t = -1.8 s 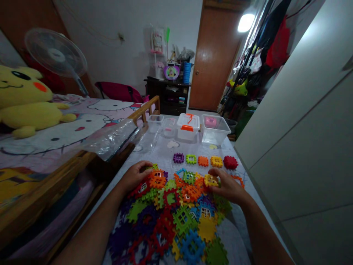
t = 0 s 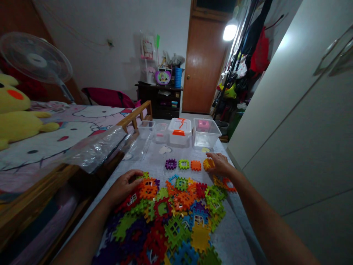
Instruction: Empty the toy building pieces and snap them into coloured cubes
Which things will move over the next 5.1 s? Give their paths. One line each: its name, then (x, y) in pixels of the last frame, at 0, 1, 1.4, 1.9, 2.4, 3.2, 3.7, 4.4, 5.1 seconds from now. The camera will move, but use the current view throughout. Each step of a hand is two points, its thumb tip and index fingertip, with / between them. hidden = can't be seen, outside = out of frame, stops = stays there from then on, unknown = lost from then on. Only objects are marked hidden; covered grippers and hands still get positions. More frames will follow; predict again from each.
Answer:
blue piece with white window: (199, 219) (199, 219) (199, 219) (199, 219) (198, 213) (199, 204) (199, 204) (201, 203) (201, 203)
blue square lattice piece: (185, 256) (185, 256) (185, 256) (185, 256) (185, 256) (185, 250) (182, 241) (183, 232) (213, 192)
right hand: (210, 169)/(206, 155) (217, 188)/(214, 187) (211, 187)/(208, 185) (201, 191)/(199, 185) outside/(196, 220) (197, 248)/(189, 232) (205, 217)/(201, 213) (187, 244)/(181, 231) (212, 195)/(211, 193)

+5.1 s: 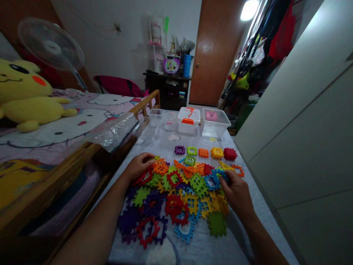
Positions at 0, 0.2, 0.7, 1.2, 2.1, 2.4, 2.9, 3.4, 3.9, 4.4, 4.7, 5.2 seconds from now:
blue piece with white window: (211, 183) (211, 183) (211, 183) (210, 181) (216, 172) (216, 173) (215, 172) (215, 168) (215, 169) (215, 170) (211, 162) (170, 148)
right hand: (219, 177)/(218, 176) (219, 181)/(215, 175) (223, 180)/(219, 172) (216, 191)/(209, 185) (223, 178)/(221, 171) (223, 179)/(222, 172) (218, 184)/(222, 173) (212, 171)/(215, 163) (214, 172)/(216, 161) (215, 176)/(214, 163) (210, 169)/(208, 155) (171, 155)/(169, 143)

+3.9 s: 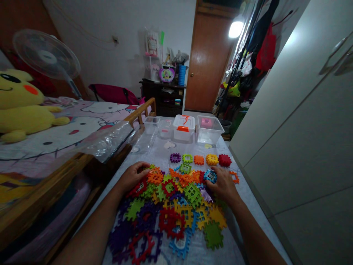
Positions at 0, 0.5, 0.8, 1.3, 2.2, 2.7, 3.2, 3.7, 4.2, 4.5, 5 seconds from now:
blue piece with white window: (210, 176) (210, 177) (206, 170) (165, 156) (160, 157) stops
right hand: (209, 179)/(211, 169) (210, 183)/(209, 170) (205, 176)/(203, 162) (166, 163)/(165, 151) (162, 163)/(161, 151) (163, 161)/(161, 148) (186, 169)/(178, 169) (188, 172)/(185, 177) (174, 177)/(172, 177) (170, 182)/(165, 176) (191, 173)/(189, 176)

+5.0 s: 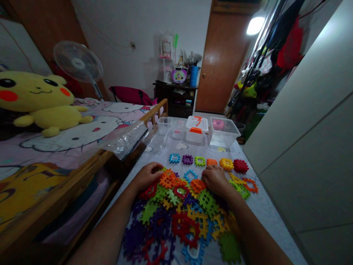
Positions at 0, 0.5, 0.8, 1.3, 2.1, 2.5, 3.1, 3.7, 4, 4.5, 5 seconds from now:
orange square window piece: (197, 185) (196, 184) (195, 187) (194, 182) (198, 181) (206, 178) (221, 189) (220, 189) (222, 187) (220, 189) (227, 185)
right hand: (204, 177)/(202, 180) (197, 190)/(196, 182) (198, 184)/(194, 182) (196, 179)/(191, 179) (199, 186)/(192, 182) (207, 175)/(202, 173) (226, 187)/(220, 178) (225, 199)/(223, 188) (228, 191)/(227, 182) (223, 192)/(216, 190) (234, 180)/(234, 178)

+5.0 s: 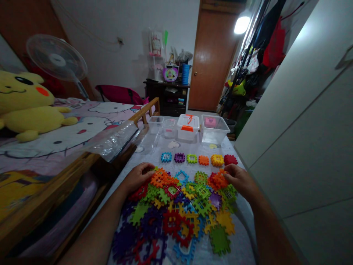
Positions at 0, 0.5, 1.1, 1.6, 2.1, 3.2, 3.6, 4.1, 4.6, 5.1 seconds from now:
orange square window piece: (218, 180) (218, 180) (219, 180) (220, 182) (220, 185) (220, 180) (220, 180) (213, 164) (204, 159) (204, 159)
right hand: (224, 174)/(224, 173) (224, 176)/(219, 174) (224, 186)/(217, 173) (229, 189)/(218, 176) (234, 194)/(217, 181) (227, 188)/(214, 177) (226, 188)/(213, 176) (214, 173)/(211, 162) (205, 166)/(206, 158) (204, 166)/(203, 156)

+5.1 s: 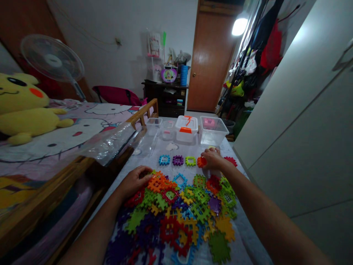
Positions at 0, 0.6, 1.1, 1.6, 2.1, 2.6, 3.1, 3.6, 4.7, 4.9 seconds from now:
lime green window piece: (227, 186) (227, 185) (225, 184) (231, 187) (231, 186) (229, 181) (220, 186) (229, 182) (226, 180) (217, 184)
right hand: (203, 168)/(202, 159) (229, 186)/(225, 179) (222, 188)/(223, 182) (236, 179)/(234, 179) (233, 190)/(235, 186) (231, 181)/(233, 182) (225, 194)/(224, 184) (230, 188)/(228, 178) (228, 183)/(229, 182) (218, 184)/(217, 184)

